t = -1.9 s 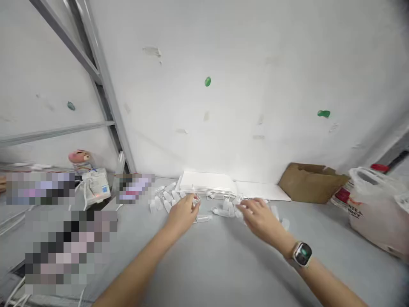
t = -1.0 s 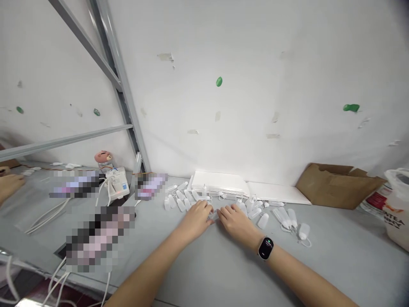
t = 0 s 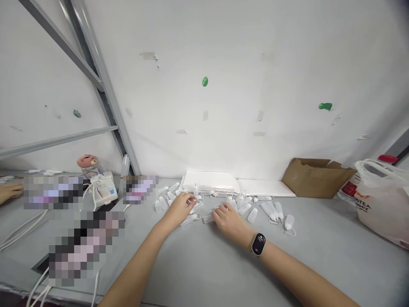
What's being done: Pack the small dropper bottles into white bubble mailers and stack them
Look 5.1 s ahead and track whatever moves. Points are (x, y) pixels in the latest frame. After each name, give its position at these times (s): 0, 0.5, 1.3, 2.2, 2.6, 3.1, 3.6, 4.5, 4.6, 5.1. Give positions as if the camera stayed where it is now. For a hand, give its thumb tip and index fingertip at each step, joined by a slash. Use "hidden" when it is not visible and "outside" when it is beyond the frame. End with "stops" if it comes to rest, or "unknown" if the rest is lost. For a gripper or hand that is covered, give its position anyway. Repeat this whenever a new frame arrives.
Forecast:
small translucent dropper bottle: (194, 200) (193, 197) (191, 194) (192, 193) (195, 195) (217, 218) (218, 219) (211, 205) stops
left hand: (196, 201)/(198, 201) (206, 217)/(210, 213) (193, 193)/(191, 189) (196, 194)/(194, 194) (202, 198)/(200, 197) (223, 226)/(222, 221) (224, 226)/(226, 220) (214, 209)/(212, 201) (212, 205)/(208, 198) (214, 208)/(211, 201)
right hand: (217, 217)/(217, 220) (214, 215)/(212, 216) (233, 208)/(229, 209) (212, 201)/(210, 203) (220, 202)/(223, 206) (225, 211)/(226, 213) (222, 217)/(220, 211) (243, 197)/(238, 195) (255, 194)/(249, 191) (258, 201)/(254, 201)

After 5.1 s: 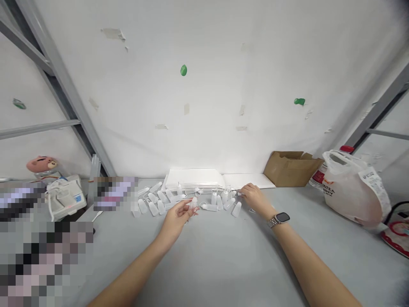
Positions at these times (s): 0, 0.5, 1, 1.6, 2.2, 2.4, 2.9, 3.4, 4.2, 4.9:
small translucent dropper bottle: (193, 203) (194, 204) (194, 204) (194, 204) (207, 217) (205, 218) (205, 219) (202, 219) (201, 219) (197, 212)
white bottle cap with loop: hidden hidden (243, 194) (245, 187) (211, 208) (209, 209) (210, 213) (209, 216) (207, 221) (202, 208)
left hand: (197, 207)/(195, 199) (199, 208)/(196, 201) (198, 208)/(195, 201) (199, 208)/(196, 201) (208, 221)/(210, 215) (208, 221)/(211, 214) (207, 223)/(210, 218) (202, 223)/(206, 217) (200, 221)/(206, 216) (202, 214)/(200, 205)
right hand: (242, 194)/(238, 195) (242, 196)/(237, 197) (243, 196)/(242, 197) (245, 189)/(242, 186) (212, 208)/(210, 207) (211, 210)/(208, 207) (209, 212)/(209, 214) (209, 211)/(214, 224) (208, 213)/(215, 225) (208, 222)/(201, 208)

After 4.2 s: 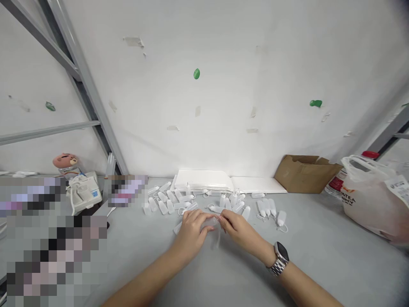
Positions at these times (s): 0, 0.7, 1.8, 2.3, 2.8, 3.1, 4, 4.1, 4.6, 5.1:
small translucent dropper bottle: (210, 221) (207, 213) (209, 217) (209, 218) (211, 221) (211, 220) (211, 221) (211, 221) (212, 222) (210, 218)
white bottle cap with loop: (217, 223) (212, 209) (217, 212) (217, 213) (220, 216) (220, 216) (219, 216) (219, 217) (219, 220) (219, 214)
left hand: (210, 223)/(215, 218) (212, 216)/(209, 206) (215, 223)/(213, 210) (214, 224)/(214, 210) (218, 226)/(218, 214) (216, 226)/(217, 213) (215, 226)/(217, 212) (216, 225)/(217, 213) (214, 227)/(217, 217) (214, 223)/(216, 212)
right hand: (218, 215)/(224, 227) (218, 224)/(211, 209) (230, 205)/(224, 210) (232, 204)/(226, 205) (226, 208)/(223, 211) (227, 208)/(223, 211) (226, 209)/(222, 212) (225, 208)/(222, 213) (222, 211)/(223, 220) (231, 202)/(224, 204)

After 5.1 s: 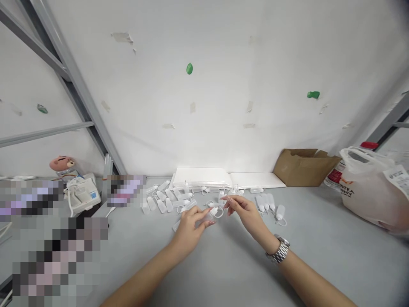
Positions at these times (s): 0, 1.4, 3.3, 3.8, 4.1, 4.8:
small translucent dropper bottle: (208, 215) (261, 183) hidden hidden hidden hidden
white bubble mailer: (257, 180) (257, 180) (255, 178) (257, 175) (257, 173) (308, 134)
small translucent dropper bottle: (176, 225) hidden (195, 209) (196, 208) (196, 209) hidden
left hand: (212, 220)/(214, 208) (201, 218)/(191, 214) (196, 207)/(198, 210) (197, 207)/(198, 211) (197, 207)/(198, 211) (207, 207)/(205, 196)
right hand: (228, 198)/(221, 201) (261, 185)/(257, 180) (260, 182)/(255, 184) (261, 178)/(256, 181) (262, 179)/(256, 181) (308, 170)/(308, 168)

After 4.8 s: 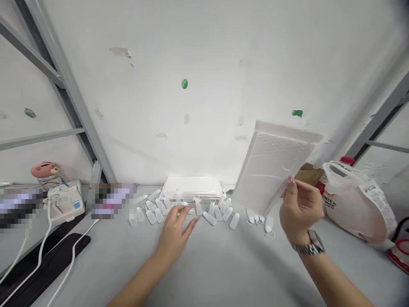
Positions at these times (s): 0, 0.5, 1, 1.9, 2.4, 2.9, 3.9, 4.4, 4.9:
white bubble mailer: (273, 167) (175, 275) (178, 280) (205, 289) (206, 280) (208, 281) (211, 275) stops
small translucent dropper bottle: (235, 221) (235, 221) (235, 222) (219, 224) (219, 235) (216, 239) hidden hidden hidden
small translucent dropper bottle: hidden hidden hidden (219, 213) (219, 213) (219, 213) (222, 209) (214, 227) (218, 238)
left hand: (196, 220)/(196, 208) (164, 267)/(176, 250) outside/(195, 267) (212, 279)/(211, 245) (212, 268)/(202, 245) (213, 255)/(207, 250) (212, 241)/(205, 239) (212, 239)/(206, 237) (214, 244)/(207, 242)
right hand: (291, 185)/(292, 183) (252, 236)/(247, 226) (244, 223)/(238, 227) (214, 226)/(212, 228) (214, 232)/(218, 234) (215, 228)/(218, 242) (224, 203)/(222, 194) (216, 216)/(214, 215) (219, 227)/(219, 232)

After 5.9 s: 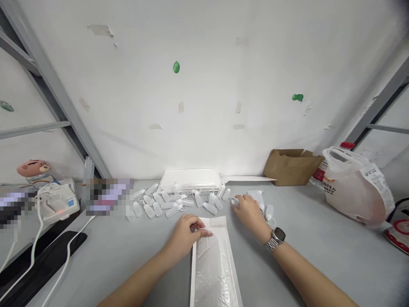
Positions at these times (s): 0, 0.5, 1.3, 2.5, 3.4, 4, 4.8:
white bubble mailer: (214, 264) (216, 265) (213, 264) (208, 253) (211, 255) (211, 258) (207, 258)
small translucent dropper bottle: (236, 202) (217, 216) hidden hidden hidden hidden hidden
left hand: (212, 232)/(204, 231) (215, 234)/(207, 232) (212, 230)/(206, 232) (202, 215)/(205, 211) (208, 222)/(211, 216) (206, 220)/(208, 213) (203, 216)/(203, 216)
right hand: (236, 204)/(234, 202) (219, 209)/(217, 194) (211, 220)/(210, 230) (217, 212)/(213, 213) (217, 208)/(221, 218) (216, 220)/(211, 216) (248, 182)/(246, 173)

